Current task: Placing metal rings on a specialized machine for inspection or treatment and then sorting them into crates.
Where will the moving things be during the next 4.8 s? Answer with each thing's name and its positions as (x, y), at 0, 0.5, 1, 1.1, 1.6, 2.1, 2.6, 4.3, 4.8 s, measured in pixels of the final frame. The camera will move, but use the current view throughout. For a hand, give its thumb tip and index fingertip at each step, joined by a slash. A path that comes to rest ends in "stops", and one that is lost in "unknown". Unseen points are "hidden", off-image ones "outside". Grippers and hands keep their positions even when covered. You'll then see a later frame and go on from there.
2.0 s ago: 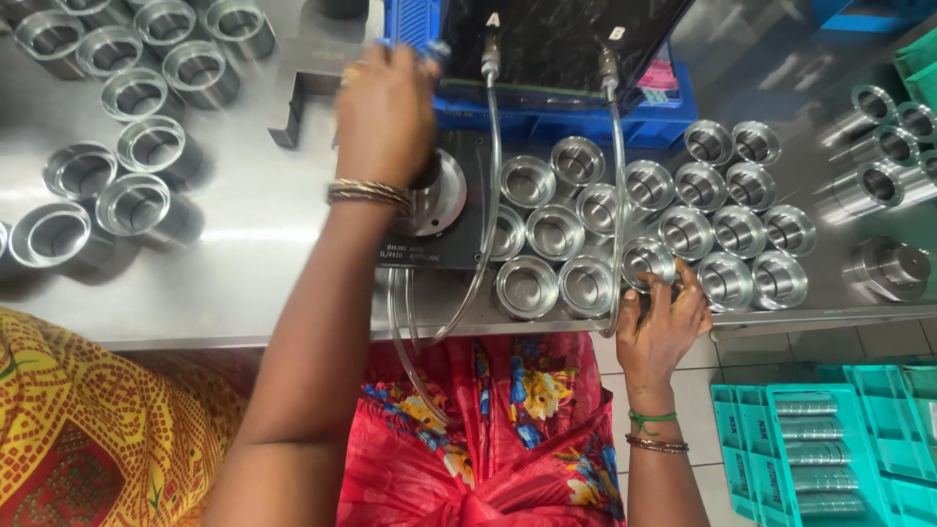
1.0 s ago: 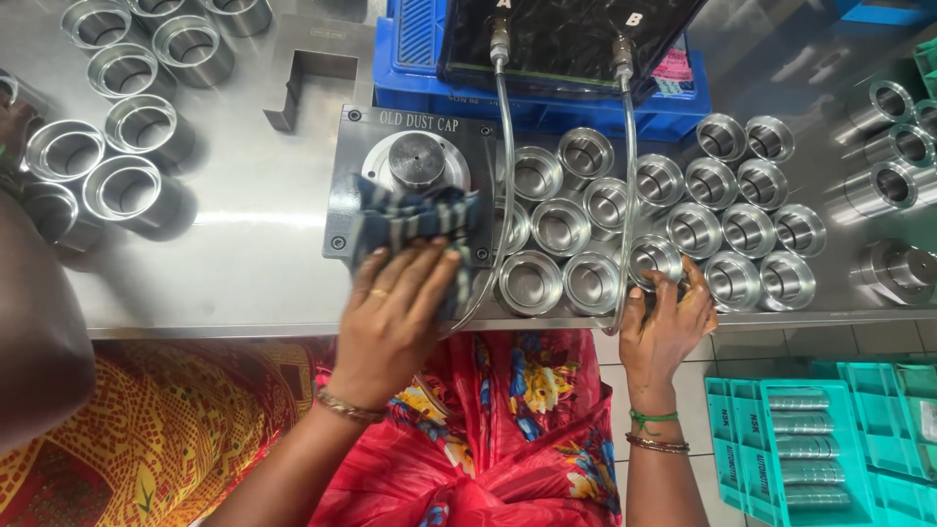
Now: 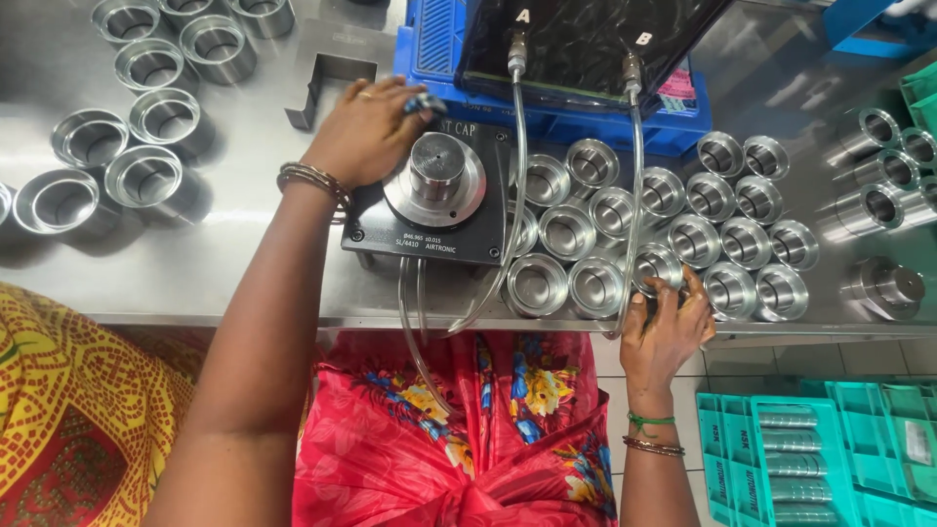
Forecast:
blue striped cloth: (420, 104) (366, 139) (360, 224) (365, 230) (472, 279) (402, 109) (447, 117) hidden (422, 36)
left hand: (427, 118)/(429, 95) (371, 200)/(367, 147) (413, 276)/(394, 221) (418, 280)/(401, 226) (443, 268)/(460, 251) (445, 117)/(433, 112) (522, 159)/(513, 115) outside (389, 97)/(408, 115)

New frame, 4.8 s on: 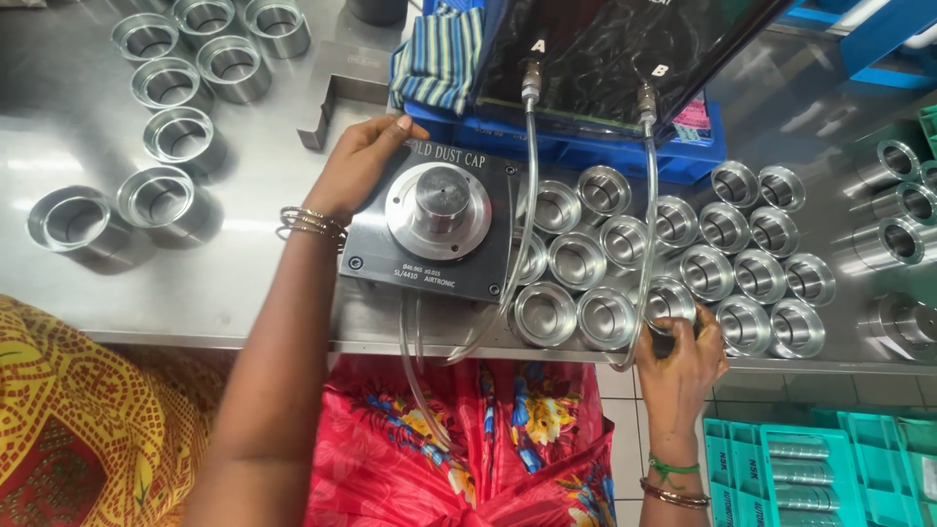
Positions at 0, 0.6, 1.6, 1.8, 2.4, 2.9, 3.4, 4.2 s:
shiny metal ring: (669, 306) (691, 265) (449, 196) (453, 208) (455, 205) (465, 200) (329, 133) (354, 127)
shiny metal ring: (608, 318) (608, 318) (608, 318) (608, 318) (626, 314) (637, 307) stops
left hand: (407, 122)/(425, 139) (364, 103)/(403, 131) (367, 115)/(389, 113) (497, 238)/(452, 152) (493, 250)/(457, 164) (498, 247)/(473, 168) (367, 148)/(321, 134) (370, 174)/(363, 142)
right hand: (637, 330)/(659, 325) (707, 286)/(709, 286) (600, 244)/(629, 223) (675, 316)/(687, 305) (589, 328)/(636, 288) (600, 319)/(650, 285) (596, 311)/(647, 280) (594, 311)/(648, 282)

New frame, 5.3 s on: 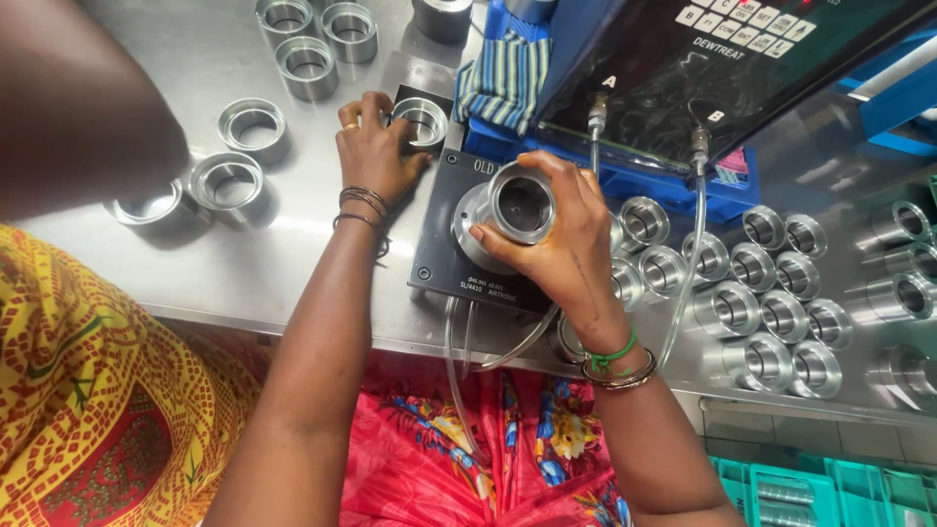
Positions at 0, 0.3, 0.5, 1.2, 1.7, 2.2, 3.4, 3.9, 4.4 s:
shiny metal ring: (419, 123) (416, 132) (403, 154) (270, 122) stops
shiny metal ring: (521, 203) (515, 196) (507, 205) (501, 210) (501, 212) (508, 215) (406, 155) (411, 126) (414, 122)
shiny metal ring: (662, 271) (662, 271) (662, 271) (662, 271) (663, 317) stops
left hand: (426, 160)/(411, 139) (430, 163)/(409, 146) (432, 182)/(400, 170) (408, 141)/(380, 119) (501, 266)/(486, 183) (537, 265)/(530, 177) (414, 201)/(419, 176) (415, 167)/(404, 123) (421, 160)/(409, 141)
right hand: (476, 229)/(528, 160) (473, 230)/(514, 159) (470, 244)/(515, 172) (625, 319)/(652, 305) (623, 323)/(676, 305) stops

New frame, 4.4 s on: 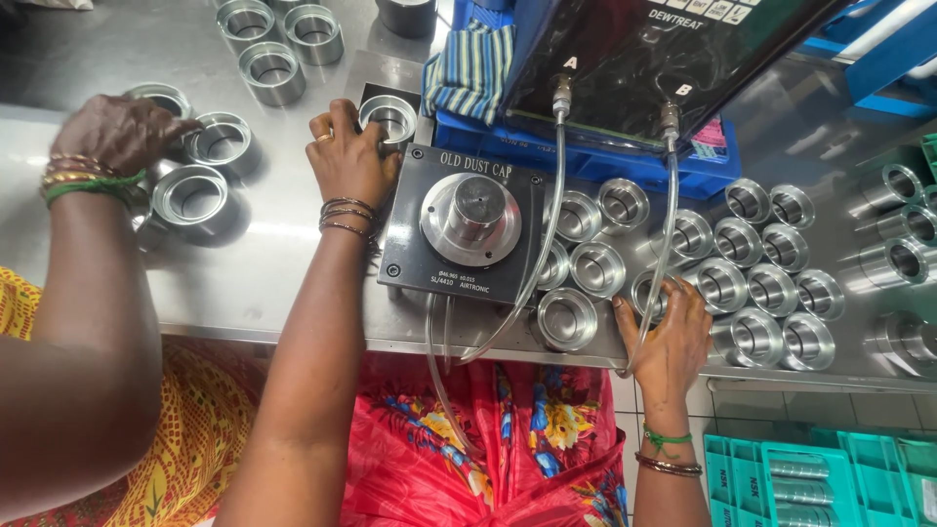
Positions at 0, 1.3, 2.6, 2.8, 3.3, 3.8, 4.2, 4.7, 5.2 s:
shiny metal ring: (387, 122) (256, 126) (225, 130) stops
shiny metal ring: (653, 294) (670, 303) (474, 206) (474, 206) (474, 206) (474, 206) (484, 215) (482, 222) (452, 153)
shiny metal ring: (565, 319) (565, 319) (565, 319) (565, 319) (553, 322) (614, 306) stops
shiny metal ring: (597, 268) (597, 268) (597, 268) (597, 268) (592, 270) (622, 253) stops
left hand: (398, 159)/(384, 140) (267, 135)/(258, 112) (354, 128)/(346, 120) (357, 129)/(348, 122) (367, 132)/(359, 128) (374, 135)/(365, 131) (538, 265)/(511, 175) (507, 284)/(482, 178) (502, 206)/(454, 135)
right hand: (614, 304)/(661, 286) (641, 300)/(674, 286) (484, 260)/(522, 174) (685, 259)/(699, 254) (550, 366)/(565, 297) (597, 349)/(617, 317) (597, 347)/(622, 308) stops

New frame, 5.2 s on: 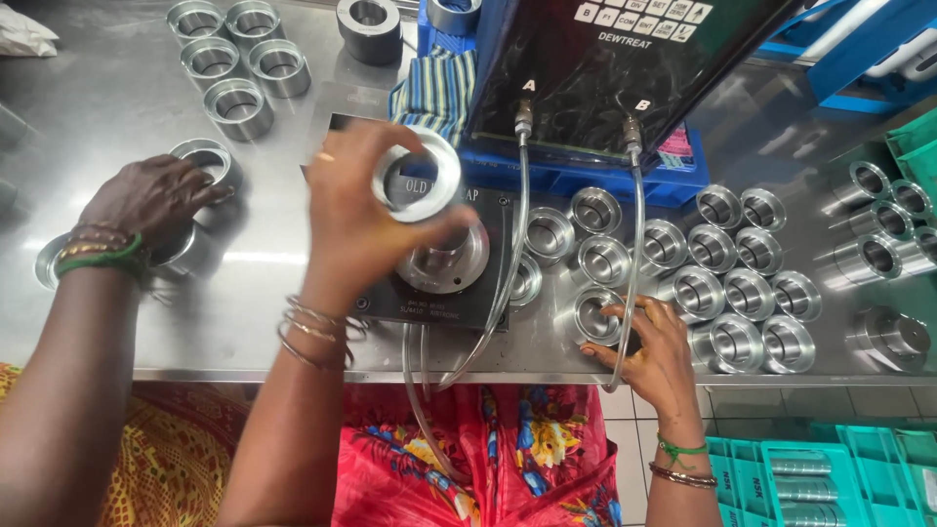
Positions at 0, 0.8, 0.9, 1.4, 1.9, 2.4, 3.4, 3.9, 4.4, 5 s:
shiny metal ring: (417, 174) (345, 191) (344, 189) (348, 164) (350, 151) (351, 148) (175, 176) (141, 168) stops
shiny metal ring: (599, 315) (600, 313) (600, 313) (601, 313) (600, 312) (601, 312) (599, 312) (642, 322) (541, 249) (450, 223)
left hand: (473, 223)/(420, 156) (374, 217)/(360, 202) (373, 218)/(360, 202) (362, 202)/(351, 171) (367, 189)/(342, 163) (369, 186)/(341, 156) (245, 200)/(220, 134) (325, 179)/(306, 142) (335, 179)/(320, 150) (332, 173)/(319, 150)
right hand: (581, 353)/(606, 312) (582, 350)/(605, 311) (581, 351)/(605, 310) (579, 351)/(604, 309) (579, 351)/(603, 309) (580, 350)/(603, 309) (580, 350)/(606, 317) (610, 332)/(651, 320) (492, 286)/(547, 234) (409, 272)/(448, 183)

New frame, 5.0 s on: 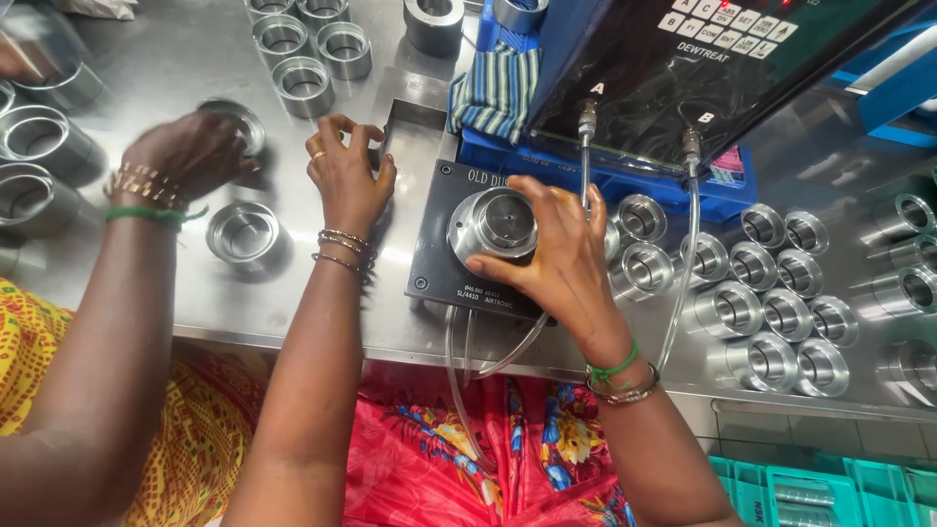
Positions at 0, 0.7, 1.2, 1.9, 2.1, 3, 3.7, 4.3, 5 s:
shiny metal ring: (502, 221) (501, 217) (495, 227) (497, 220) (492, 193) (389, 169) (397, 140) (398, 139) (255, 144)
shiny metal ring: (646, 268) (646, 268) (635, 281) (631, 285) (631, 284) (634, 280) (632, 281) stops
left hand: (388, 162)/(379, 138) (403, 146)/(391, 129) (531, 284)/(517, 195) (534, 271)/(511, 188) (530, 244)/(505, 168) (399, 207)/(380, 169) (396, 176)/(381, 143) (394, 174)/(388, 148) (304, 181)/(297, 129)
right hand: (469, 264)/(518, 181) (597, 296)/(618, 273) (598, 292)/(620, 291) (594, 290)/(628, 271) (594, 290)/(629, 271) (594, 292)/(624, 274) (594, 292)/(622, 275) (595, 293)/(622, 276) (591, 299)/(637, 267)

